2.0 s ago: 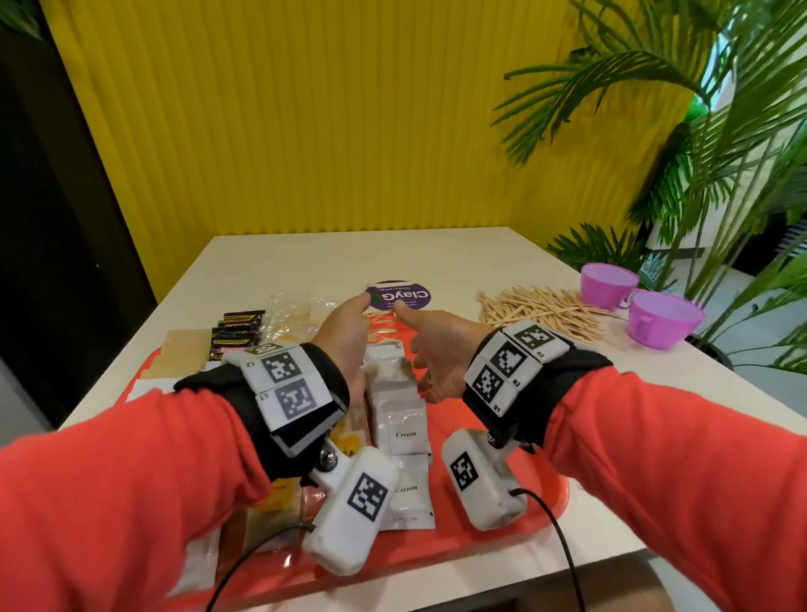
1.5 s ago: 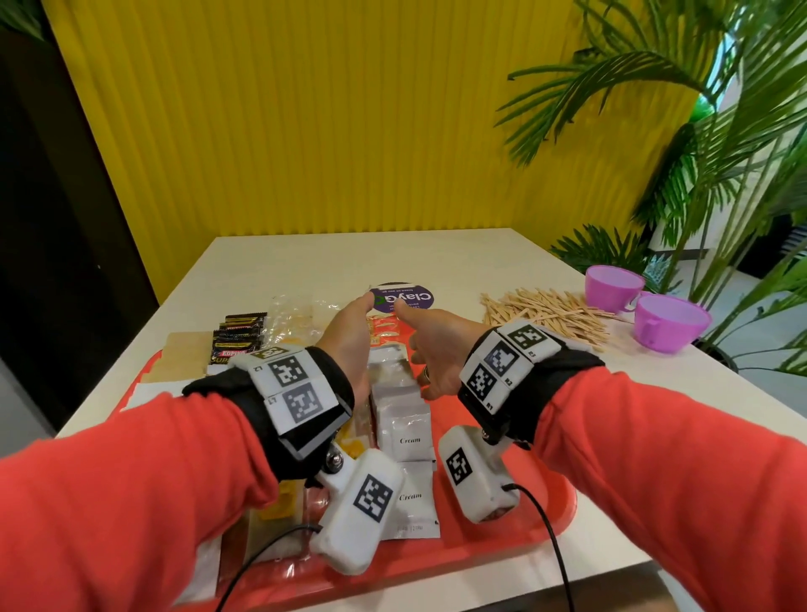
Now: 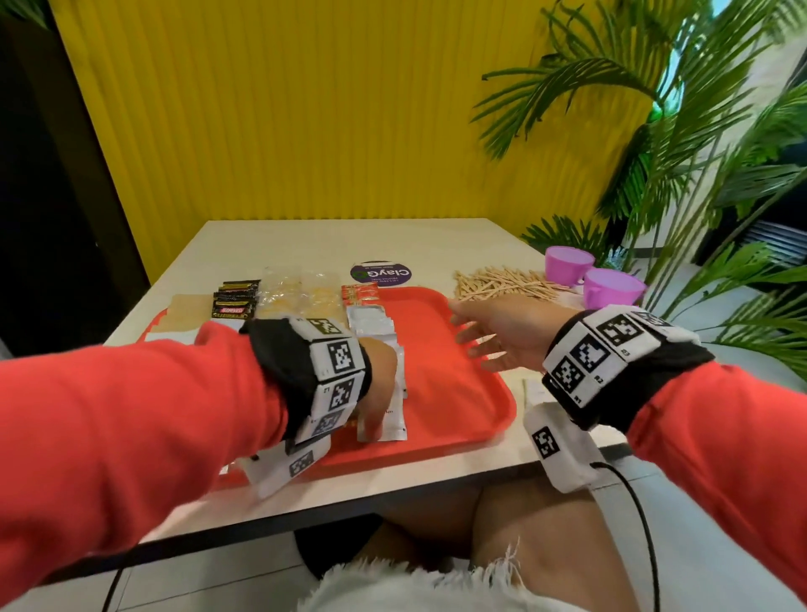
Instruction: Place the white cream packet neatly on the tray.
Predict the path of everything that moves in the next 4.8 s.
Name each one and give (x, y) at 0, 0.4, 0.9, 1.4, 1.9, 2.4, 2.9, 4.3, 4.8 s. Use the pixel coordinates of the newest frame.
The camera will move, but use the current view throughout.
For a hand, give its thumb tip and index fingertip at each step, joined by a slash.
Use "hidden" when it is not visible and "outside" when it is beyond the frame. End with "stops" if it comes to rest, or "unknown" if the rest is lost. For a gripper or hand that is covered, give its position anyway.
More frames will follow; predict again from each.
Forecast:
white cream packet: (535, 392) (545, 400) (544, 381) (523, 342) (451, 372) (394, 394) (385, 401) hidden hidden
white cream packet: hidden hidden hidden hidden (571, 382) (571, 382) (571, 382) (582, 411) (656, 399)
white cream packet: hidden (549, 359) (549, 359) (549, 359) (549, 359) (549, 359) (549, 359) (549, 359) (576, 348)
left hand: (383, 431)/(379, 400) (387, 433)/(393, 379) (385, 435)/(384, 389) (395, 415)/(377, 386) (384, 368)/(380, 356) (379, 354)/(377, 351) (383, 386)/(382, 364) (556, 354)/(543, 338) unknown
right hand: (444, 306)/(448, 331) (547, 401)/(544, 372) (548, 393)/(553, 388) (522, 345)/(510, 343) (456, 392)/(469, 381) (408, 405)/(416, 395) (406, 402)/(413, 404) (591, 443)/(558, 399) (639, 398)/(633, 394)

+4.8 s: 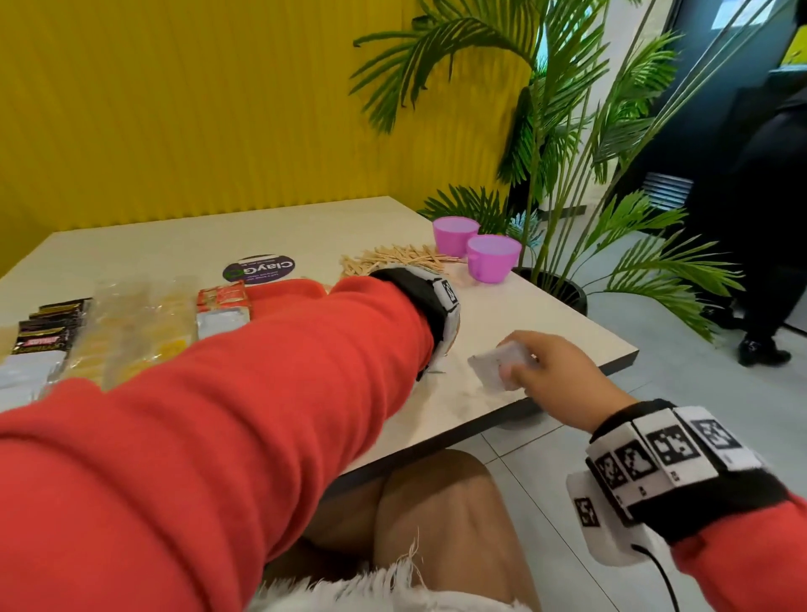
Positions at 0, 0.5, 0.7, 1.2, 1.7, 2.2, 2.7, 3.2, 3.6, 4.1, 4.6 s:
white cream packet: (499, 366) (491, 334) (458, 330) (303, 340) (222, 376) (196, 433) (145, 470) (145, 470) hidden hidden hidden
white cream packet: (414, 326) (437, 310) (389, 299) (238, 333) (196, 322) (193, 322) (200, 345) (218, 414) (214, 431) (227, 431) (232, 424)
right hand: (499, 364)/(491, 361) (489, 328)/(494, 318) (461, 328)/(472, 313) (344, 332)/(312, 322) (267, 362)/(268, 380) (237, 427)/(249, 418) (217, 356)/(203, 358) (226, 431)/(224, 414) (202, 457)/(242, 423) (228, 445)/(262, 388) (231, 445)/(243, 414)

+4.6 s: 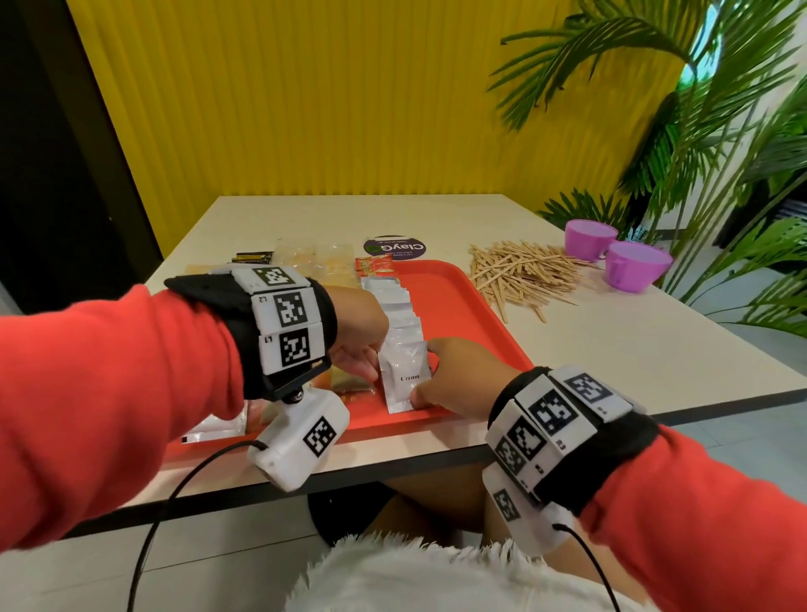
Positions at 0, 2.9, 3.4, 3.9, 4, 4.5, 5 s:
right hand: (410, 393)/(411, 369) (356, 299)/(357, 291) (350, 294)/(351, 295) (349, 305)/(343, 299) (352, 309)/(347, 300) (348, 283)/(353, 278) (375, 272)/(388, 284)

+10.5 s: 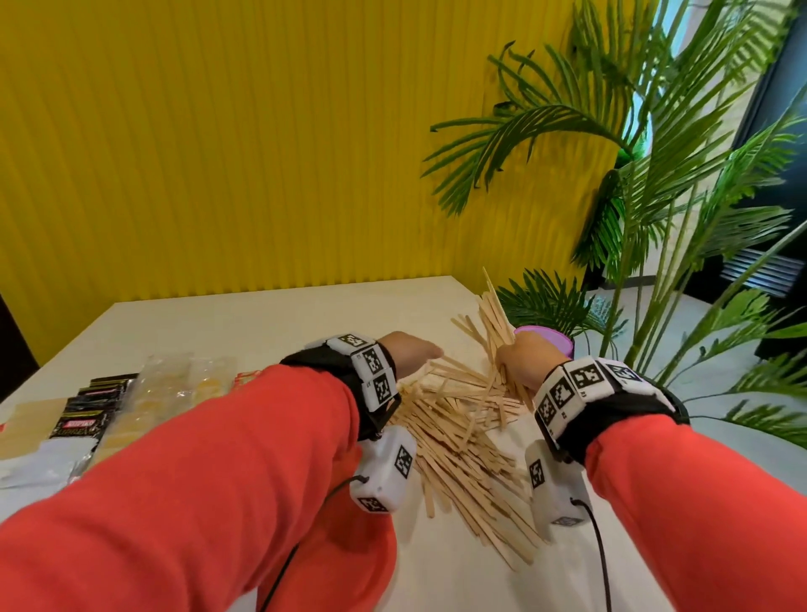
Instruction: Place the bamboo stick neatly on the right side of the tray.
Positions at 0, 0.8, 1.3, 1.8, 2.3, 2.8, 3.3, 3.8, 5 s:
bundle of bamboo sticks: (502, 343) (464, 310) (405, 309) (353, 351) (351, 391) (340, 473) (348, 480) (341, 480) (313, 371)
left hand: (435, 352)/(411, 355) (463, 321)/(408, 254) (403, 327)/(362, 253) (365, 355)/(365, 295) (359, 409)/(368, 375) (358, 424)/(363, 386) (393, 424)/(364, 422) (386, 427)/(359, 417) (334, 355)/(337, 378)
right hand: (499, 355)/(505, 361) (455, 336)/(452, 336) (393, 331)/(382, 313) (335, 387)/(321, 398) (316, 476)/(315, 463) (318, 491)/(299, 467) (325, 510)/(318, 498) (323, 521)/(309, 497) (291, 392)/(301, 420)

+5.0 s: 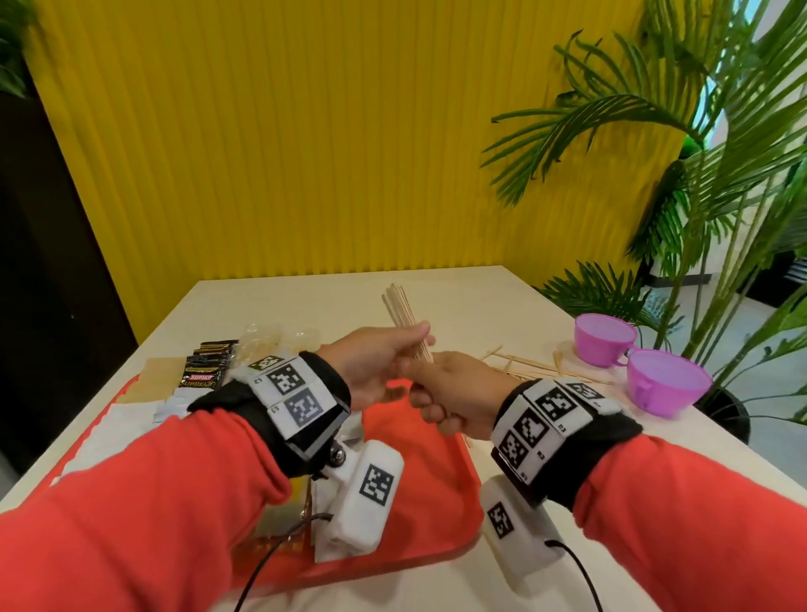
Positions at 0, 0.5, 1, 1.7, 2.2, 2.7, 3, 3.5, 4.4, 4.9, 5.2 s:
bundle of bamboo sticks: (414, 338) (389, 345) (408, 371) (393, 384) (397, 391) (401, 399) (393, 398) (389, 397) (393, 386) stops
loose pile of bamboo sticks: (527, 370) (527, 370) (527, 370) (527, 370) (527, 370) (527, 370) (527, 370) (527, 370) (575, 442) (554, 415) (556, 415)
left hand: (430, 325)/(433, 346) (396, 331)/(408, 337) (406, 367)/(418, 371) (395, 338)/(396, 352) unknown
right hand: (395, 355)/(406, 379) (414, 334)/(413, 339) (391, 375)/(395, 371) (407, 374)/(403, 370) unknown

